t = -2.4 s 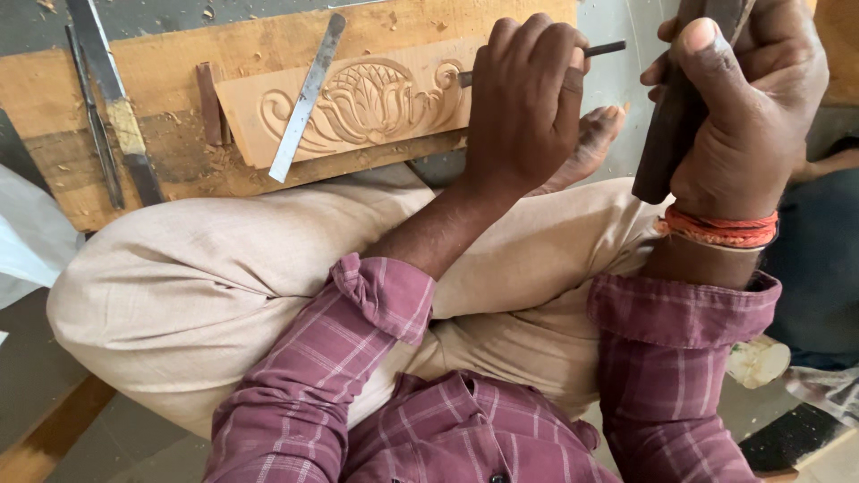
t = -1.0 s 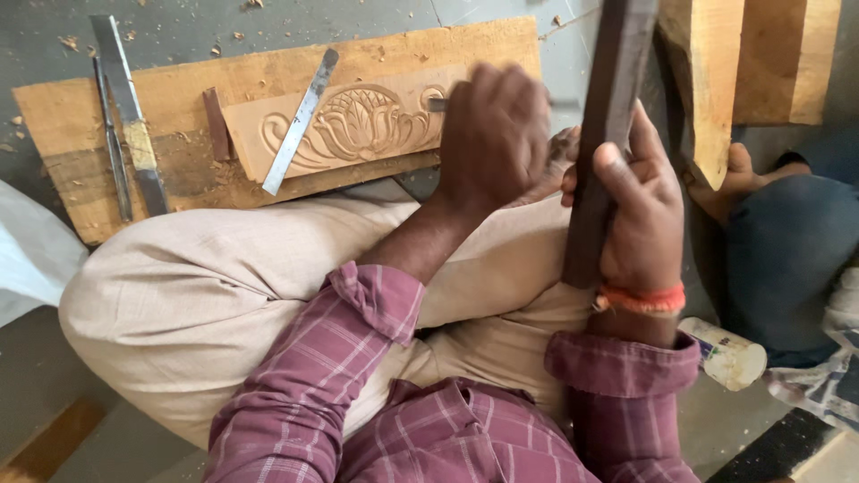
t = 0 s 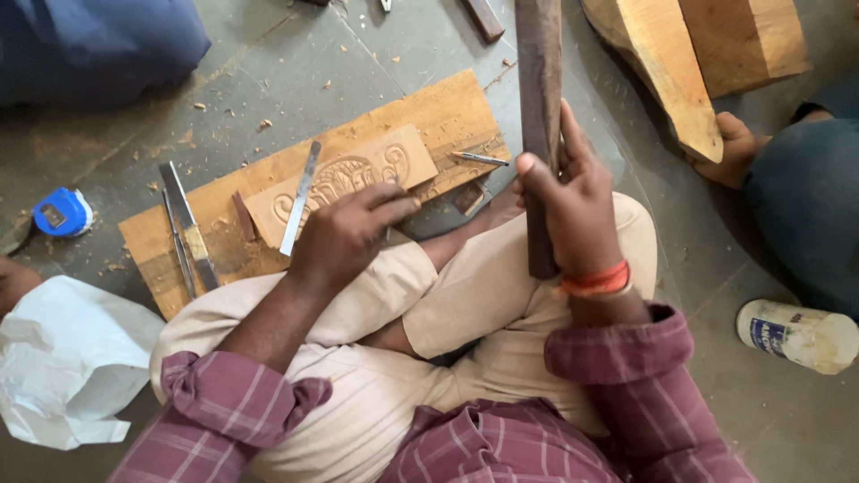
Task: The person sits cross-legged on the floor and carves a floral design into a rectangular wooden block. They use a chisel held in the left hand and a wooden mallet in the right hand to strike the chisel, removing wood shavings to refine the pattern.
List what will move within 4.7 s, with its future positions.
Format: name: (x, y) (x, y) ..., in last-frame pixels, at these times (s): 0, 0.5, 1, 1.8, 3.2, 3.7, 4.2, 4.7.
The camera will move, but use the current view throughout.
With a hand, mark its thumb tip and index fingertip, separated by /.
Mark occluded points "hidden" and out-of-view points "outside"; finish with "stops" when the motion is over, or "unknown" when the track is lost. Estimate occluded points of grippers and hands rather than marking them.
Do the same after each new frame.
dark wooden mallet stick: (541, 121) (428, 319) (431, 276) (421, 288) (475, 250) (467, 241) (465, 234) (466, 226)
narrow steel chisel: (391, 215) (393, 224) (395, 217) (395, 219) (402, 209) (405, 205) (403, 199) (405, 194)
left hand: (389, 217)/(411, 202) (388, 236)/(411, 223) (391, 228)/(414, 209) (393, 229)/(413, 209) (398, 215)/(417, 195) (402, 212)/(421, 189) (401, 208)/(421, 185) (401, 205)/(421, 176)
right hand: (521, 161)/(554, 97) (467, 282)/(440, 264) (464, 264)/(435, 230) (457, 273)/(427, 234) (485, 227)/(481, 210) (482, 224)/(487, 213) (480, 214)/(492, 211) (483, 209)/(487, 200)

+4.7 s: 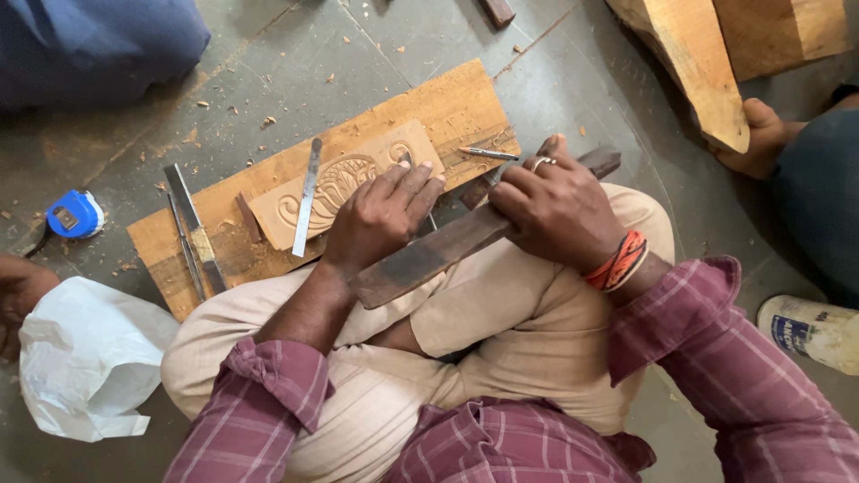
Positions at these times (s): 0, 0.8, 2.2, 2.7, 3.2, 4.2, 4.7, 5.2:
dark wooden mallet stick: (483, 227) (498, 276) (536, 225) (538, 217) (532, 211) (546, 182) (541, 185) (533, 188)
narrow steel chisel: (420, 195) (426, 193) (461, 183) (465, 179) (465, 172) (465, 178) (466, 172) (465, 166)
left hand: (416, 206)/(436, 176) (419, 202)/(440, 176) (470, 187)/(468, 182) (474, 185)/(471, 177) (475, 174)/(470, 165) (477, 177)/(473, 173) (476, 174)/(474, 167) (477, 166)/(468, 162)
right hand: (501, 210)/(505, 201) (497, 229)/(511, 231) (493, 276)/(499, 242) (488, 267)/(487, 244) (496, 255)/(491, 238) (515, 242)/(516, 208) (506, 246)/(512, 216) (507, 231)/(504, 207)

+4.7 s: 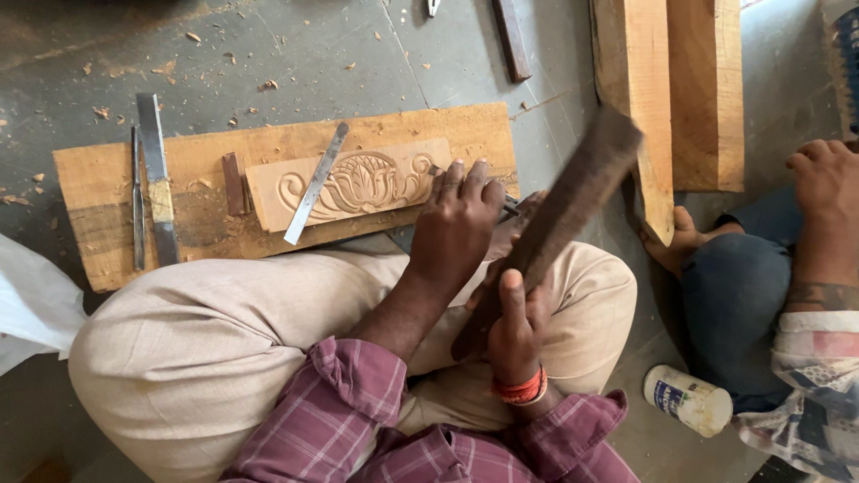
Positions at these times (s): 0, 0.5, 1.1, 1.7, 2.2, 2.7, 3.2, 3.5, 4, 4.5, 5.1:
dark wooden mallet stick: (553, 225) (549, 227) (537, 224) (548, 227) (553, 224) (557, 225) (531, 216) (545, 205) (546, 184) (563, 192) (576, 210)
narrow steel chisel: (475, 190) (475, 185) (471, 181) (470, 176) (477, 175) (473, 169) (469, 163) (465, 155) (460, 146) (328, 101) (346, 127)
left hand: (485, 195)/(485, 188) (486, 188)/(480, 182) (515, 182)/(501, 187) (516, 175)/(501, 179) (525, 184)/(510, 181) (519, 166)/(506, 167) (511, 156)/(499, 161) (509, 144)/(496, 149) (498, 128)/(489, 134) (321, 81)/(345, 83) (359, 129)/(358, 124)
right hand: (512, 273)/(512, 245) (520, 260)/(509, 235) (526, 256)/(503, 240) (533, 250)/(509, 229) (546, 255)/(517, 229) (548, 256)/(522, 228) (533, 246)/(506, 227) (546, 229)/(522, 219) (547, 213)/(519, 201) (570, 211)/(531, 203) (580, 215)/(545, 203)

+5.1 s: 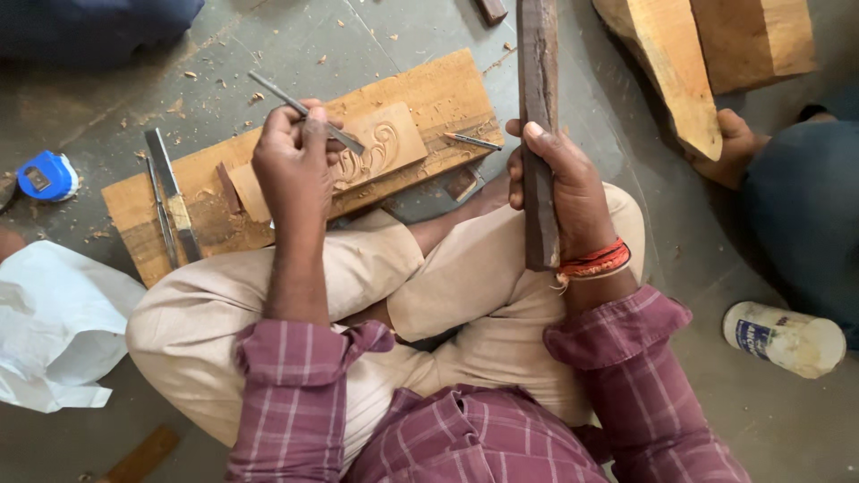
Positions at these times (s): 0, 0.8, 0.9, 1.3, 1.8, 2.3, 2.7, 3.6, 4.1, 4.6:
dark wooden mallet stick: (540, 127) (549, 129) (547, 125) (540, 122) (536, 129) (536, 145) (534, 143) (349, 273) (356, 286) (353, 274)
narrow steel chisel: (306, 111) (159, 159) (159, 157) (189, 183) (204, 189) stops
flat steel chisel with rounded end: (281, 169) (281, 169) (281, 169) (281, 169) (281, 169) (295, 161) (307, 134) (354, 203) stops
left hand: (321, 111)/(323, 108) (166, 163)/(158, 155) (166, 170)/(158, 164) (196, 183)/(181, 178) (201, 166)/(186, 167) (298, 181)/(278, 164) (325, 140)/(306, 135) (358, 192)/(361, 178) (356, 191)/(360, 177) (355, 191)/(353, 176)
right hand: (537, 129)/(511, 130) (544, 141)/(522, 142) (545, 140)/(522, 144) (540, 137)/(517, 140) (532, 140)/(513, 141) (528, 133)/(511, 135) (524, 137)/(513, 140) (392, 311)/(330, 284) (388, 327)/(327, 287) (383, 324)/(340, 282)

